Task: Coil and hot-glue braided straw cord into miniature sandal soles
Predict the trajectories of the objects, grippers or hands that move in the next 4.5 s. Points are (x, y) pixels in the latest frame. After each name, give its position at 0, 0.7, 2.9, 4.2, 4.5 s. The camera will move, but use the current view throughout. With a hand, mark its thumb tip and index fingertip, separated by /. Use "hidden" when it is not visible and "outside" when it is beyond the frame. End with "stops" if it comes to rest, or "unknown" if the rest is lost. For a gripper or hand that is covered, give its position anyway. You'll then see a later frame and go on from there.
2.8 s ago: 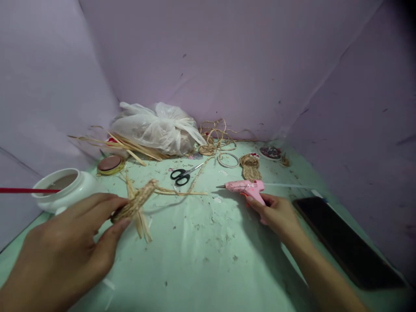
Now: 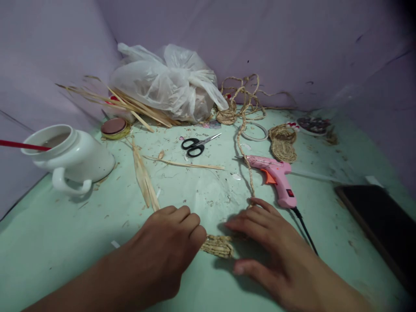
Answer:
pink hot glue gun: (276, 172) (276, 172) hidden (319, 189) (263, 176)
coiled straw sole with trailing braided cord: (212, 245) (217, 244) (220, 240) (190, 213) (198, 235)
left hand: (183, 247)/(192, 252) (190, 244)/(197, 252) (207, 237)/(207, 256) (169, 219)/(177, 232) (166, 243)/(177, 251)
right hand: (233, 264)/(227, 232) (248, 213)/(239, 213) unknown

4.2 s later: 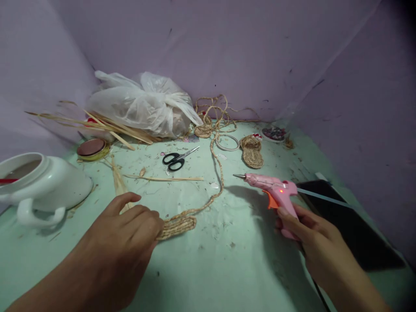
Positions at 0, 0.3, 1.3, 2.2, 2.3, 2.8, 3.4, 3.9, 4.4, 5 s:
pink hot glue gun: (276, 190) (237, 183) stops
coiled straw sole with trailing braided cord: (170, 228) (179, 249) (185, 245) (182, 248) (183, 248) (180, 249) (191, 249) (189, 249) (188, 248) (187, 244)
left hand: (149, 237)/(157, 249) (148, 263)/(158, 269) (160, 258)/(174, 254) (161, 263)/(171, 258) (162, 264)/(171, 258) (163, 260)/(170, 258) (181, 261)/(187, 252) (175, 253)/(182, 257) (173, 253)/(179, 257) (172, 250)/(177, 256)
right hand: (272, 208)/(271, 209) (240, 197)/(243, 185) (204, 235)/(192, 240) (194, 252)/(190, 248) (188, 261)/(187, 248) (186, 254)/(179, 248) (192, 252)/(186, 240) (220, 221)/(202, 224) (219, 230)/(216, 238) (215, 239)/(202, 231)

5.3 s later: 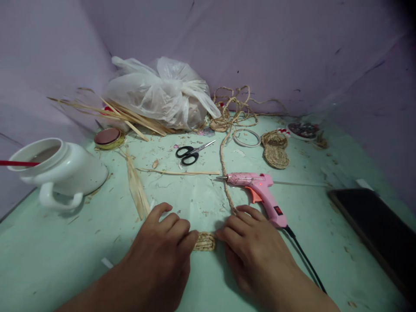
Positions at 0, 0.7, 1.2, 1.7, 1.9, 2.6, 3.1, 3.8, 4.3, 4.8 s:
coiled straw sole with trailing braided cord: (202, 242) (200, 233) (199, 233) (196, 233) (194, 233) (195, 231) (198, 229) (196, 233) (202, 232) (204, 233)
left hand: (186, 249)/(194, 250) (187, 238)/(193, 246) (186, 238)/(194, 242) (185, 236)/(198, 229) (187, 236)/(196, 229) (188, 236)/(194, 237) (187, 238)/(194, 241) (188, 239)/(188, 239) (195, 240)/(195, 240) (197, 237)/(197, 235)
right hand: (229, 244)/(221, 248) (215, 233)/(213, 238) (217, 257)/(211, 234) (232, 234)/(227, 234) (232, 234)/(226, 242) (223, 246)/(207, 241) (221, 242)/(207, 250) (217, 239)/(213, 247) (221, 239)/(217, 249) (214, 237)/(201, 216)

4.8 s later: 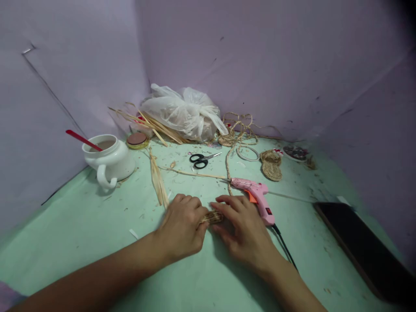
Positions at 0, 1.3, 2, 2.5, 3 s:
left hand: (205, 222)/(205, 222) (203, 223)/(205, 225) (202, 224)/(204, 220) (188, 182)/(188, 175) (184, 181)/(180, 183)
right hand: (219, 223)/(210, 205) (214, 225)/(205, 206) (215, 226)/(206, 205) (211, 222)/(207, 203) (269, 195)/(261, 200)

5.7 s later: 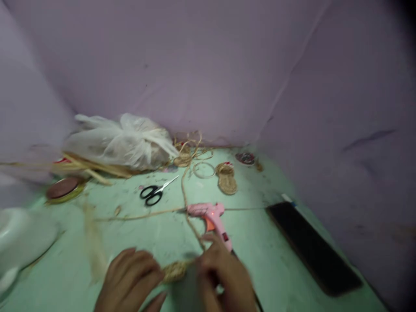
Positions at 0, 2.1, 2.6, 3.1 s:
coiled straw sole with trailing braided cord: (172, 273) hidden (130, 272) (140, 273)
black smartphone: (311, 245) (345, 264) (317, 270) (317, 270)
right hand: (208, 261)/(197, 277) (264, 210)/(270, 208) (253, 231)/(249, 228) (195, 236)/(186, 223)

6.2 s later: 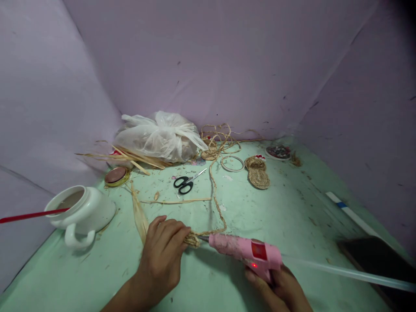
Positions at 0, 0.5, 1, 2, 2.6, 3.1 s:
pink hot glue gun: hidden (259, 250) (251, 245) (247, 248) stops
coiled straw sole with trailing braided cord: (190, 239) (182, 233) (184, 257) stops
left hand: (179, 241)/(190, 233) (183, 234)/(183, 227) (196, 243)/(191, 241) stops

